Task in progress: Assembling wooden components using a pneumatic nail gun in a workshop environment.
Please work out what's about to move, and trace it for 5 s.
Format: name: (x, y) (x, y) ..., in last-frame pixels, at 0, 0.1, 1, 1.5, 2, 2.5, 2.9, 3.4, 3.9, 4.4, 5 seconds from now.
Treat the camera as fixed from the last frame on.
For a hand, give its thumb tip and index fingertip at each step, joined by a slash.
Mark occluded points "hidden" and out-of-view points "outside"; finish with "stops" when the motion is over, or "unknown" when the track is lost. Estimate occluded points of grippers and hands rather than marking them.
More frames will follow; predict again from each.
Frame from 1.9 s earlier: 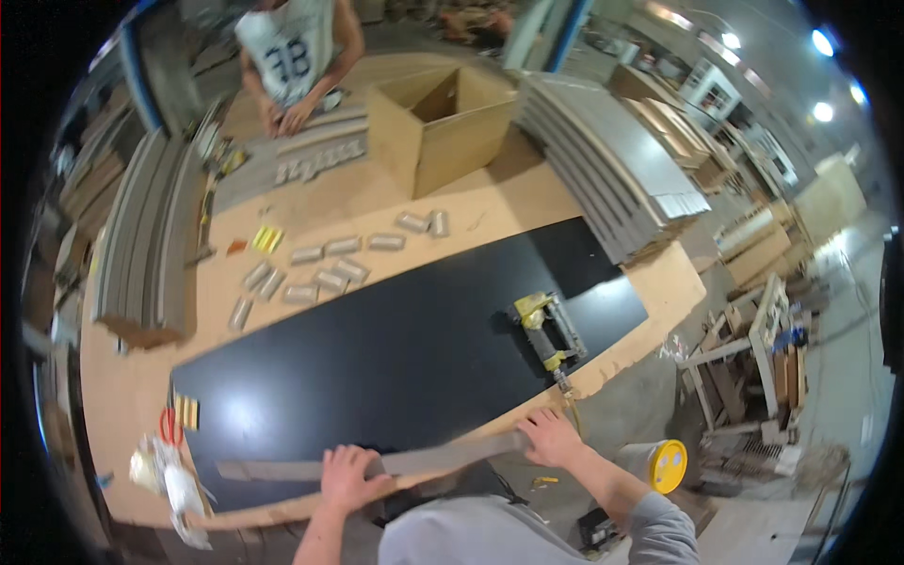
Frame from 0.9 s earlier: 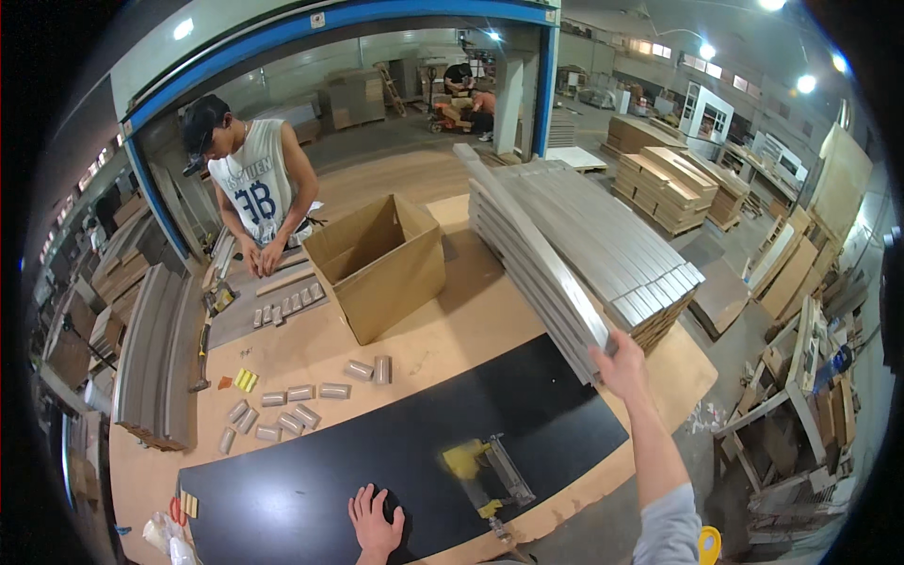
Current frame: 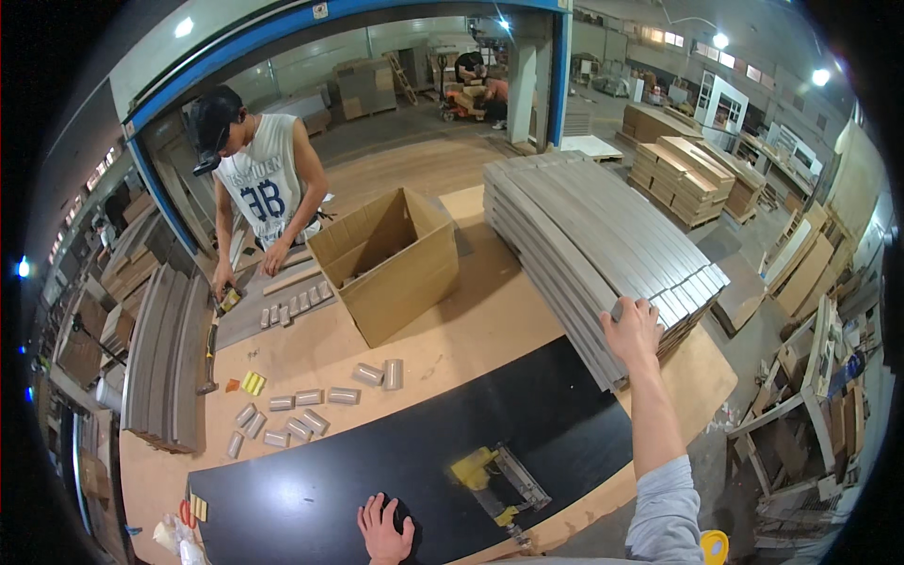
yellow pneumatic nail gun: (496, 483) (496, 483) (496, 483) (492, 482) (528, 452) (539, 458) stops
left hand: (408, 523)/(394, 504) (408, 523)/(394, 503) (403, 519)/(390, 501) (405, 516)/(391, 498) (413, 535)/(403, 515) (299, 564)/(277, 549) outside/(263, 554) (212, 520)/(203, 509) (151, 418)/(141, 404) (150, 431)/(140, 416) (147, 423)/(139, 414)
right hand: (606, 319)/(623, 304) (608, 321)/(623, 302) (676, 312)/(684, 313) (519, 487)/(535, 463) (546, 483)/(548, 460) (379, 521)/(386, 490) (331, 528)/(329, 498) (348, 525)/(351, 499) stops

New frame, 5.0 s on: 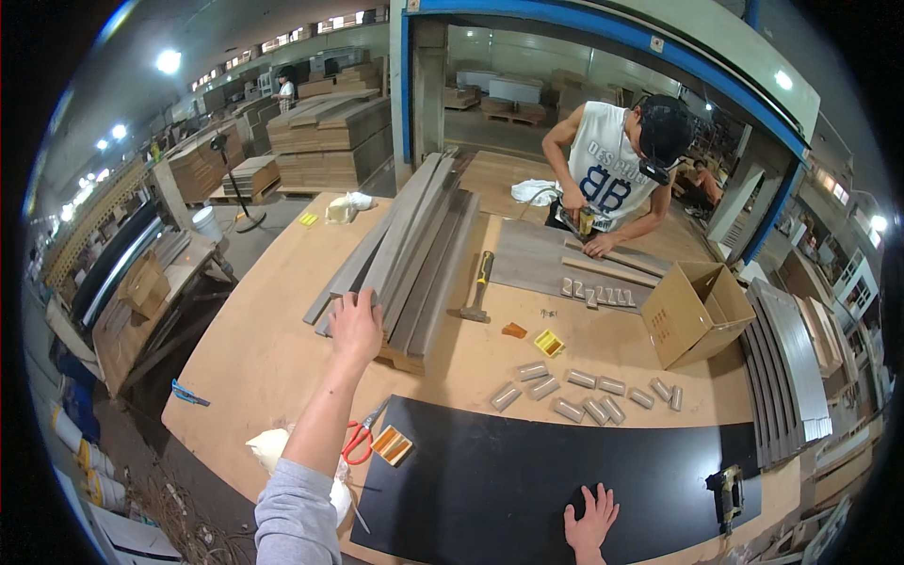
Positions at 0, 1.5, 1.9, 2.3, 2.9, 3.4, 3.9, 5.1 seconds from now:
grey wooden strip with tan underside: (395, 232) (521, 521) (527, 546) (568, 528) (581, 507) (568, 522) (562, 528) (557, 528)
grey wood-grain strip: hidden (520, 515) (524, 538) (556, 511) (575, 463) (580, 451) stops
small rounded wooden block: (613, 410) (613, 410) (613, 410) (613, 410) (613, 410) (613, 410) (613, 410) (652, 488)
left hand: (378, 310)/(368, 291) outside (450, 562)/(460, 540) (503, 534)/(517, 512) (535, 481)/(541, 455) (508, 534)/(505, 507) (539, 541)/(539, 516) (533, 540)/(536, 519)
right hand: (569, 511)/(585, 492) (613, 452)/(597, 450) (618, 527)/(586, 532) (629, 537)/(639, 523) (655, 478)/(663, 458) (643, 526)/(657, 499) (650, 475)/(655, 464) (636, 500)/(654, 468)

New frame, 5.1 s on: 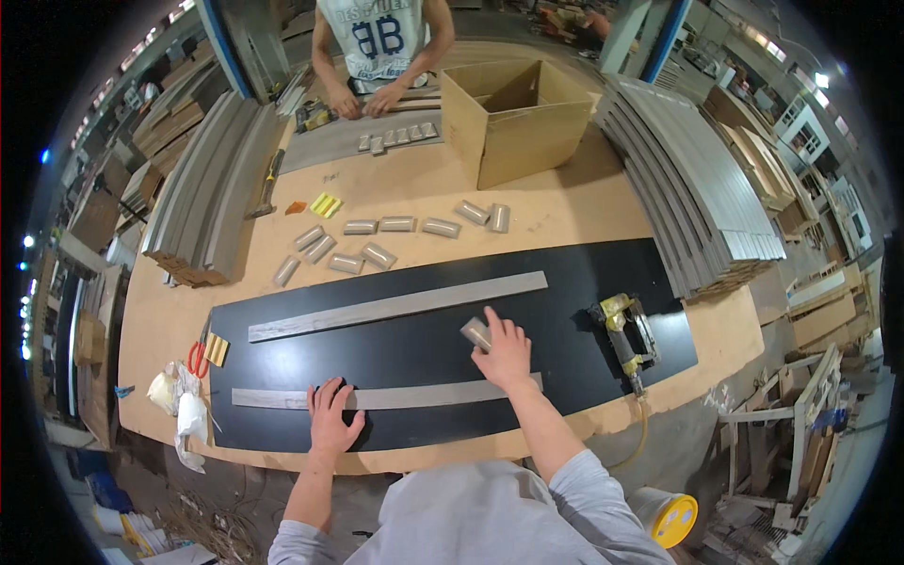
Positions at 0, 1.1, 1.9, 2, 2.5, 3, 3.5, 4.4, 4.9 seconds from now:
grey wooden strip with tan underside: (388, 398) (358, 401) (379, 396) (376, 397) (378, 396) (366, 397) (386, 396) (397, 394) (414, 392)
small rounded wooden block: (477, 335) (530, 383) (523, 387) (526, 387) (526, 386) (519, 385) (515, 388) (516, 386) (520, 381)
left hand: (360, 415)/(350, 390) (441, 393)/(438, 387) (498, 401)/(504, 377) (500, 401)/(504, 378) (501, 402)/(505, 378) (450, 408)/(452, 379) (474, 404)/(476, 379) (469, 405)/(476, 378) (482, 405)/(489, 374)
right hand: (478, 352)/(490, 309) (539, 398)/(538, 370) (514, 419)/(513, 394) (519, 418)/(519, 394) (540, 406)/(547, 385) (531, 401)/(535, 378) (505, 405)/(508, 381) (511, 404)/(511, 379) (509, 404)/(525, 371)

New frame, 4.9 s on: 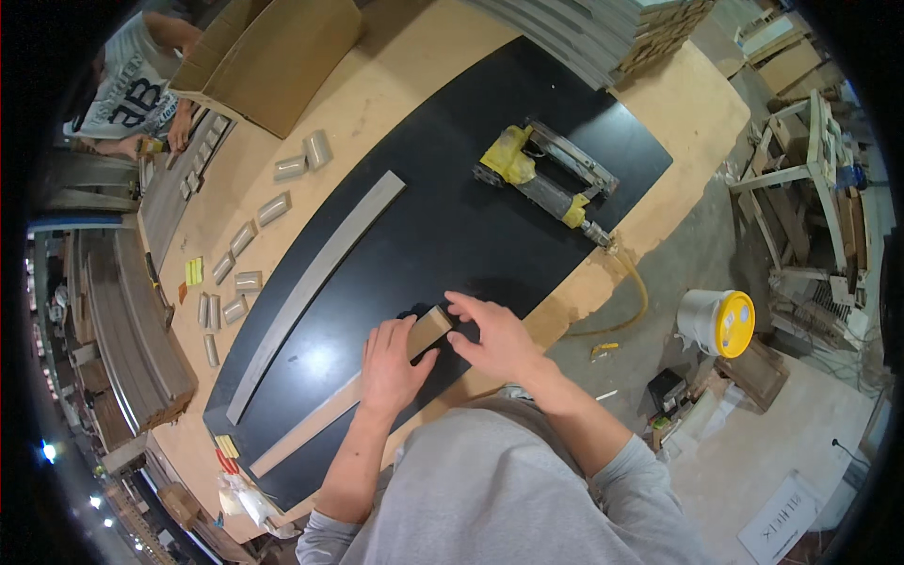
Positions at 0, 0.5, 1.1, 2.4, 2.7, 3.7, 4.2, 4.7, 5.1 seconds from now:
yellow pneumatic nail gun: (542, 172) (542, 172) (542, 172) (542, 172) (542, 165) (462, 308) (474, 316) (479, 321) (472, 341)
left hand: (429, 354)/(413, 320) (431, 349)/(416, 321) (436, 346)/(419, 320) (434, 346)/(419, 319) (440, 340)/(422, 314) (456, 339)/(440, 312) (455, 338)/(438, 310) (455, 340)/(437, 310) (438, 350)/(417, 323)
right hand: (451, 342)/(447, 294) (449, 351)/(451, 301) (459, 325)/(417, 300) (470, 338)/(460, 293) (516, 197)/(516, 146) (466, 341)/(441, 293) (477, 350)/(448, 300) (483, 355)/(454, 296) (469, 380)/(449, 317)

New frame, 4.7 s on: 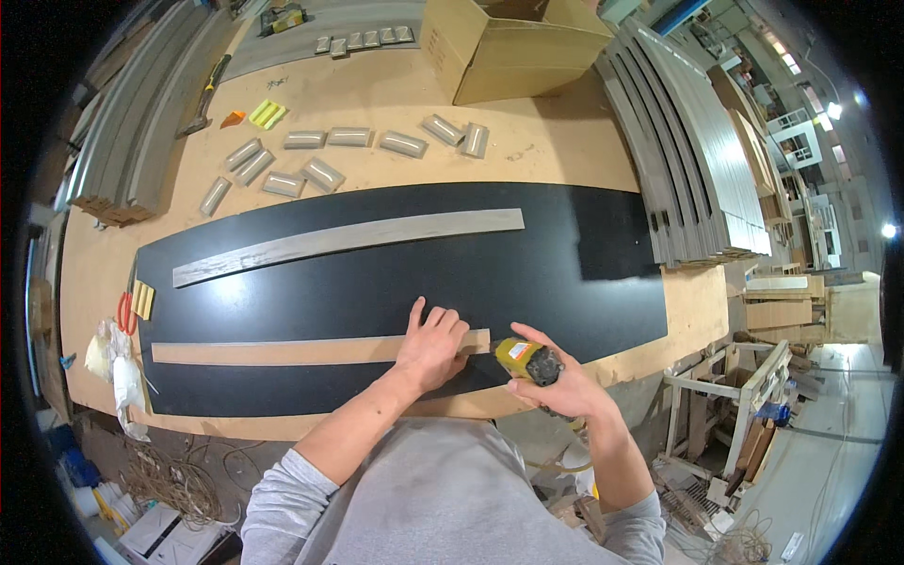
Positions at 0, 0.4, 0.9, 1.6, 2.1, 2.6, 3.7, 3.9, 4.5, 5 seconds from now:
yellow pneumatic nail gun: (528, 360) (521, 371) (487, 360) (489, 370) (529, 329) (561, 323) stops
grey wooden strip with tan underside: (318, 352) (319, 351) (312, 354) (315, 352) (316, 352) (323, 372) (120, 321) (208, 177) (311, 343) (283, 363)
small rounded wooden block: (322, 174) (322, 174) (322, 174) (322, 174) (322, 174) (322, 174) (322, 174) (322, 174) (333, 177) (300, 308)
left hand: (457, 362)/(463, 330) (443, 361)/(447, 329) (447, 368)/(447, 335) (447, 366)/(447, 334) (445, 364)/(443, 327) (416, 379)/(412, 362) (123, 399)/(161, 312) (202, 339)/(209, 267) (318, 365)/(308, 333) (274, 297)/(290, 292)
right hand: (515, 386)/(515, 331) (503, 399)/(505, 344) (472, 389)/(468, 334) (473, 397)/(472, 342) (511, 352)/(529, 295) (472, 377)/(478, 331) (376, 428)/(365, 383) (325, 463)/(293, 417) (340, 197)/(359, 170) (329, 330)/(320, 290)

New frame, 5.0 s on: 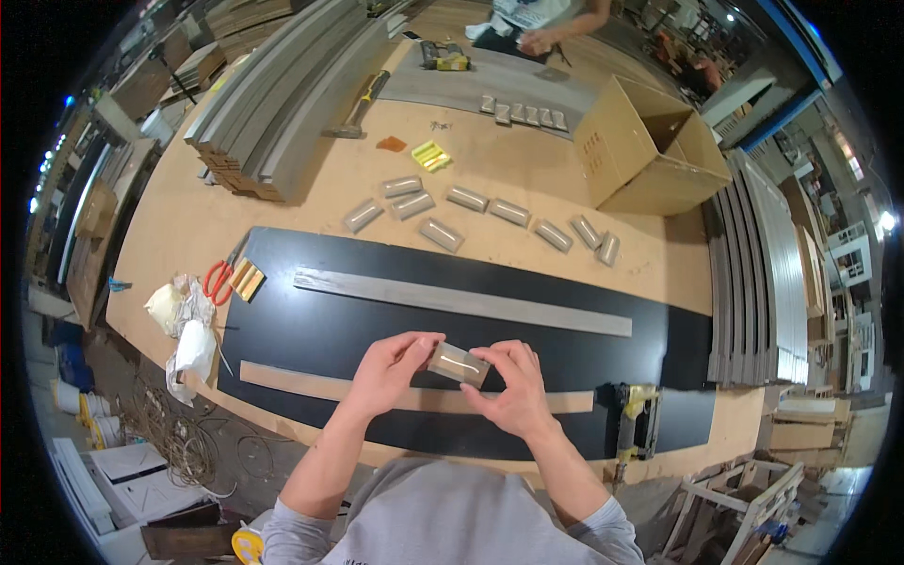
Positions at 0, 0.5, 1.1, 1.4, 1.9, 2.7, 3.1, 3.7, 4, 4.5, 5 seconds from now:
grey wooden strip with tan underside: (415, 400) (415, 400) (415, 400) (415, 400) (415, 400) (425, 393) (426, 388) (424, 411) (425, 410) (435, 412) (433, 412)
small rounded wooden block: (458, 364) (463, 412) (445, 444) (436, 434) (431, 414) (578, 432) (589, 436) (571, 430) stops
left hand: (428, 346)/(436, 342) (443, 403)/(457, 372) (431, 423)/(454, 395) (415, 414)/(444, 383) (406, 398)/(436, 364) (501, 434)/(507, 397) (509, 411)/(516, 383) (508, 439)/(524, 411) (508, 440)/(523, 413) (517, 439)/(533, 407) (520, 438)/(534, 412)
right hand: (468, 387)/(475, 353) (461, 436)/(476, 401) (459, 468)/(456, 433) (460, 478)/(456, 442) (458, 466)/(458, 435) (562, 448)/(595, 428) (573, 452)/(599, 429) (553, 443)/(572, 403) stops

